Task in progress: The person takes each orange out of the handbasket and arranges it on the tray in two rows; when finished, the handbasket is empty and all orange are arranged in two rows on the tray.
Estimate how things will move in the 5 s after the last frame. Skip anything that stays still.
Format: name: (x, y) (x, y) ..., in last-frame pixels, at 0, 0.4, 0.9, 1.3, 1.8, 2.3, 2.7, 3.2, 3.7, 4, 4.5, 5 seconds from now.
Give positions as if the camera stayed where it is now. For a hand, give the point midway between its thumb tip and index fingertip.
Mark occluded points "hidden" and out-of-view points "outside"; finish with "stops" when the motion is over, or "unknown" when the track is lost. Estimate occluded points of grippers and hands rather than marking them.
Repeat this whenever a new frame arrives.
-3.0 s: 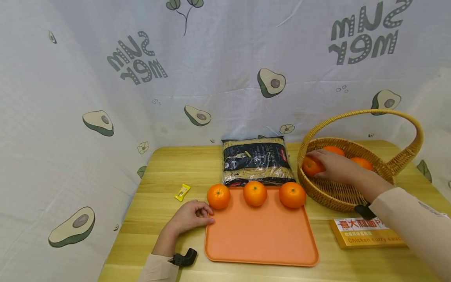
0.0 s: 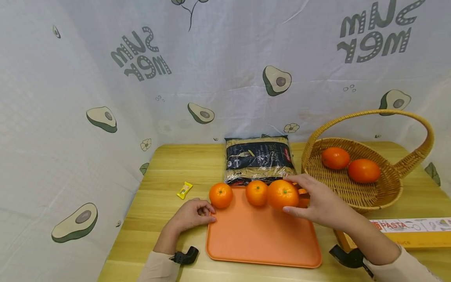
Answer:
orange: (283, 195) (268, 203) (251, 212) (243, 219) (231, 232) (222, 241) (218, 244) stops
right hand: (292, 196) (277, 204) (259, 211) (249, 219) (236, 233) (226, 242) (222, 244) (220, 244) (221, 243) (223, 238) (240, 222) (270, 209)

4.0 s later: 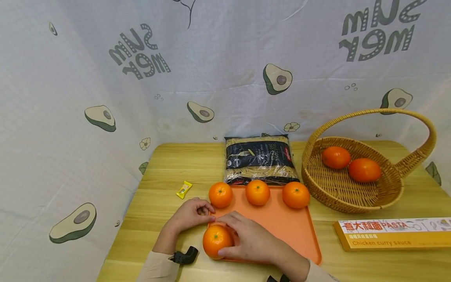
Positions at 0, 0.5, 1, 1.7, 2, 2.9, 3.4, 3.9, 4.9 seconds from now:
right hand: (223, 238) (240, 222) (270, 209) (307, 199) (323, 194) (360, 177) (366, 173) (367, 171) (369, 170)

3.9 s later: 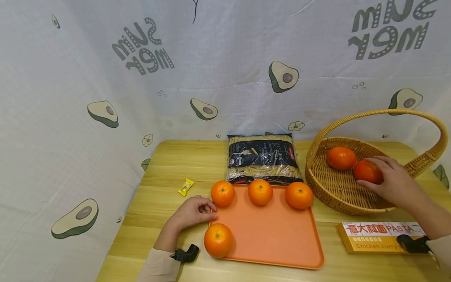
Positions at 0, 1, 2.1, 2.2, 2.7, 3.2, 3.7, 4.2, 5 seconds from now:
orange: (369, 172) (368, 172) (368, 172) (368, 173) (372, 171) (366, 171) (349, 175) (322, 186) (286, 199)
right hand: (373, 172) (375, 172) (378, 173) (378, 172) (382, 171) (376, 170) (362, 179) (333, 189) (294, 202)

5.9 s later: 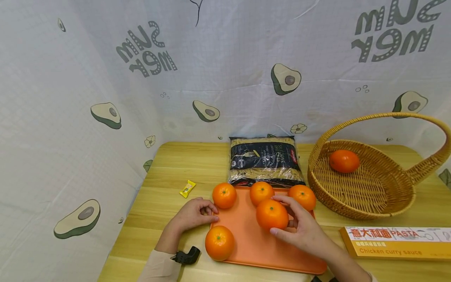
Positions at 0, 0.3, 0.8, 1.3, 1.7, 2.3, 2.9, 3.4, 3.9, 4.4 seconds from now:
orange: (272, 215) (269, 221) (263, 230) (260, 241) (259, 248) stops
right hand: (280, 214) (275, 221) (270, 231) (266, 242) (266, 250) (266, 252) (267, 250) (277, 236) (303, 204) (336, 185)

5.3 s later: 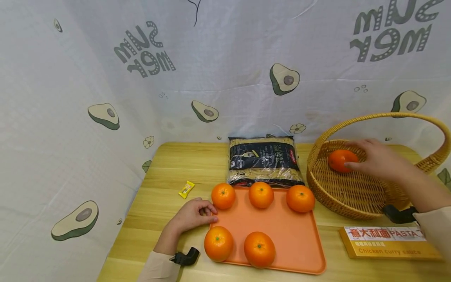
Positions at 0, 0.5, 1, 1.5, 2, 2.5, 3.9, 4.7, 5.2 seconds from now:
orange: (342, 161) (343, 161) (342, 160) (342, 160) (341, 160) (344, 159) (341, 172) (329, 191) (320, 207)
right hand: (356, 155) (351, 157) (351, 161) (350, 161) (348, 162) (351, 160) (347, 173) (337, 192) (328, 209)

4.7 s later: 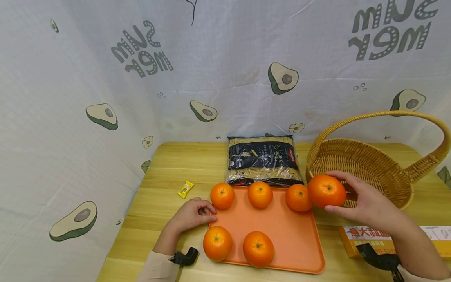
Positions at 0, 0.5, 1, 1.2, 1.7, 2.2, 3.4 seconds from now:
orange: (327, 191) (318, 207) (310, 220) (308, 226) (309, 242) (312, 255) (313, 255)
right hand: (336, 192) (327, 208) (319, 221) (316, 228) (317, 244) (321, 256) (321, 255)

